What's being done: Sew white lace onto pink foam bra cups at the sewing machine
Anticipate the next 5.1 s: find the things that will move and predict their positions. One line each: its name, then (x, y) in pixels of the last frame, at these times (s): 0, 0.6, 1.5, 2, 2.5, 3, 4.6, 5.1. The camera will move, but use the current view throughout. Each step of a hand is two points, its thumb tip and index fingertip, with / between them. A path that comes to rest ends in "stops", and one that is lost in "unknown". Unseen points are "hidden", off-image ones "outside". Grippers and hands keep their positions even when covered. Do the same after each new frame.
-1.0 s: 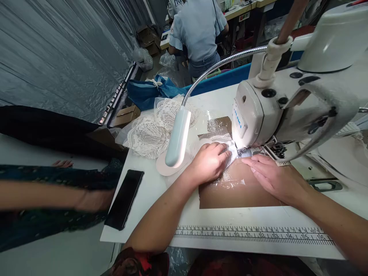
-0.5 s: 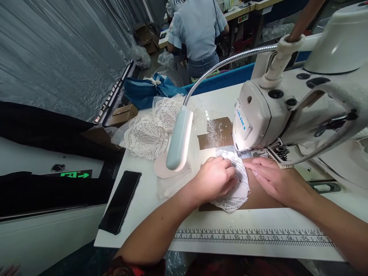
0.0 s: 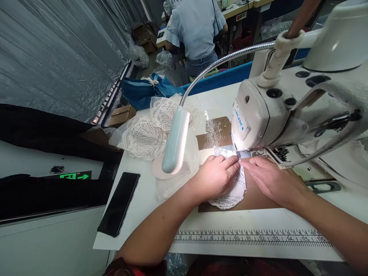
pink foam bra cup with white lace: (230, 182) (226, 167) (219, 156) (219, 154) (219, 153) (220, 154) (215, 145) (211, 144)
left hand: (235, 175)/(240, 163) (235, 174)/(239, 165) (238, 179)/(239, 167) (235, 176)/(239, 165) (239, 177)/(239, 163) (237, 171)/(231, 174) (229, 162)/(231, 155) (216, 151)/(219, 145)

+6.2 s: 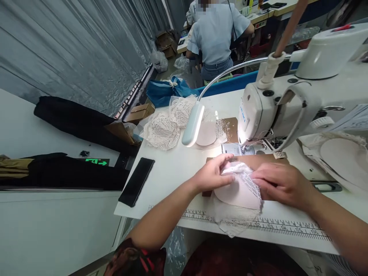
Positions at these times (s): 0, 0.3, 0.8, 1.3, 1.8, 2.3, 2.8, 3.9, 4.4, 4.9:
pink foam bra cup with white lace: (237, 192) (236, 190) (243, 183) (236, 177) (234, 172) (233, 173) (231, 167) (230, 160) (227, 153) (224, 151)
left hand: (237, 179)/(236, 158) (239, 165)/(240, 161) (244, 169)/(243, 162) (240, 168)/(241, 154) (236, 166)/(241, 158) (240, 172)/(242, 160) (238, 166)/(244, 159) (236, 164)/(243, 158) (236, 161)/(238, 151) (228, 176)/(234, 175)
right hand: (254, 179)/(250, 180) (250, 177)/(248, 178) (254, 166)/(247, 165) (251, 164)/(245, 159) (257, 161)/(245, 157) (257, 169)/(244, 164) unknown

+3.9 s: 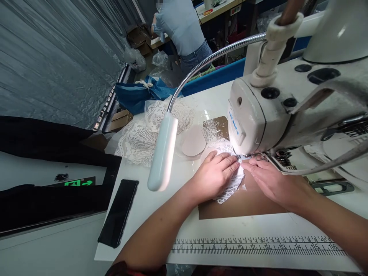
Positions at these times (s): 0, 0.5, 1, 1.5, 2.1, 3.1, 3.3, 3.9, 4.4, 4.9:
pink foam bra cup with white lace: (225, 170) (221, 162) (218, 162) (218, 161) (220, 160) stops
left hand: (233, 175)/(240, 165) (233, 172)/(234, 158) (226, 193)/(233, 188) (234, 187)/(237, 182) (231, 181)/(238, 169) (234, 180)/(238, 165) (233, 183)/(238, 171) (234, 186)/(240, 179) (236, 185)/(240, 176) (236, 176)/(240, 165)
right hand: (256, 173)/(242, 167) (251, 171)/(238, 163) (260, 174)/(243, 168) (258, 176)/(238, 171) (264, 177)/(241, 168) (260, 174)/(242, 168) (265, 182)/(242, 178) (264, 187)/(243, 186) (264, 185)/(243, 183) (263, 187)/(247, 187)

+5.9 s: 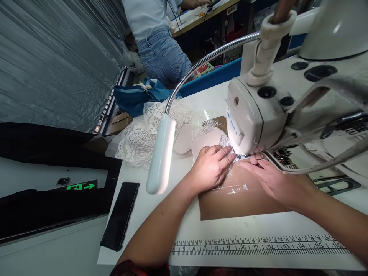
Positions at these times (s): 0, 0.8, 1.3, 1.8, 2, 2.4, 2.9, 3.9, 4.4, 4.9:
pink foam bra cup with white lace: (210, 147) (218, 171) (222, 173) (226, 179) (227, 178) (220, 174) (219, 168) (210, 152) (205, 147) (248, 223)
black thread snips: hidden hidden hidden hidden hidden hidden hidden hidden (304, 186) (315, 181)
left hand: (230, 165)/(234, 156) (228, 202)/(235, 191) (226, 170)/(213, 180) (232, 190)/(227, 190) (232, 198)/(227, 188) (243, 188)/(242, 172) (237, 180)/(240, 166) (222, 164)/(227, 153) (211, 157)/(216, 153) (239, 217)/(245, 190)
right hand: (260, 171)/(242, 163) (255, 176)/(242, 171) (242, 202)/(241, 177) (252, 200)/(243, 196) (273, 220)/(257, 212) (272, 196)/(251, 189) (265, 189)/(249, 185) (259, 175)/(240, 165) (338, 191)/(303, 180) (321, 190)/(294, 171)

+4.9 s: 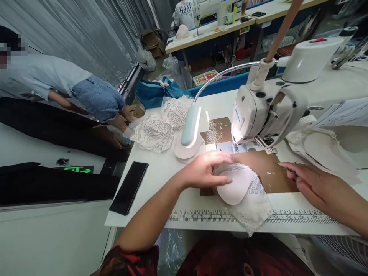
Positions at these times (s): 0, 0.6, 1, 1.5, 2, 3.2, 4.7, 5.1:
pink foam bra cup with white lace: (239, 188) (235, 195) (231, 189) (232, 186) (234, 193) (231, 172) (225, 161) (225, 160)
black thread snips: (292, 171) (258, 169) (258, 168) (255, 160) (247, 172) (246, 172) (248, 174) (248, 175)
right hand: (296, 177)/(279, 163) (247, 172)/(242, 168) (247, 172)/(241, 167) (255, 163)/(242, 158) (244, 174)/(239, 172) (255, 167)/(240, 162) (258, 170)/(241, 165) (256, 170)/(240, 162)

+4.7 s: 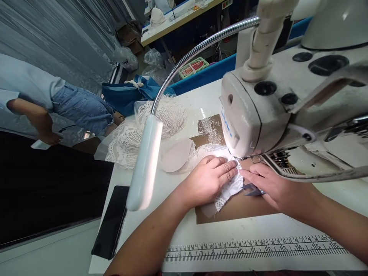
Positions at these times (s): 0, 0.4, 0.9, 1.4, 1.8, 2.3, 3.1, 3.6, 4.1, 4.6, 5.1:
pink foam bra cup with white lace: (223, 175) (223, 174) (220, 170) (218, 164) (214, 161) (227, 205) (223, 219) (222, 220) (232, 234) (233, 231) (235, 239)
black thread snips: (254, 189) (253, 190) (253, 190) (251, 187) (254, 181) (265, 179) (240, 186) (245, 190) (244, 197) (239, 190) (233, 199)
left hand: (227, 180)/(238, 174) (226, 180)/(238, 173) (225, 176)/(235, 169) (222, 173)/(233, 166) (218, 169)/(229, 157) (228, 231)/(242, 208) (222, 201)/(222, 171) (207, 206)/(211, 190) (209, 238)/(203, 217) (230, 207)/(230, 201) (235, 212)/(234, 212)
right hand: (266, 182)/(244, 177) (264, 182)/(241, 172) (257, 184)/(242, 177) (260, 186)/(239, 176) (259, 177)/(238, 164) (256, 178)/(240, 167) (229, 191)/(223, 190) (229, 202)/(236, 199) (227, 207)/(232, 211) (239, 194)/(231, 188) (232, 202)/(232, 203)

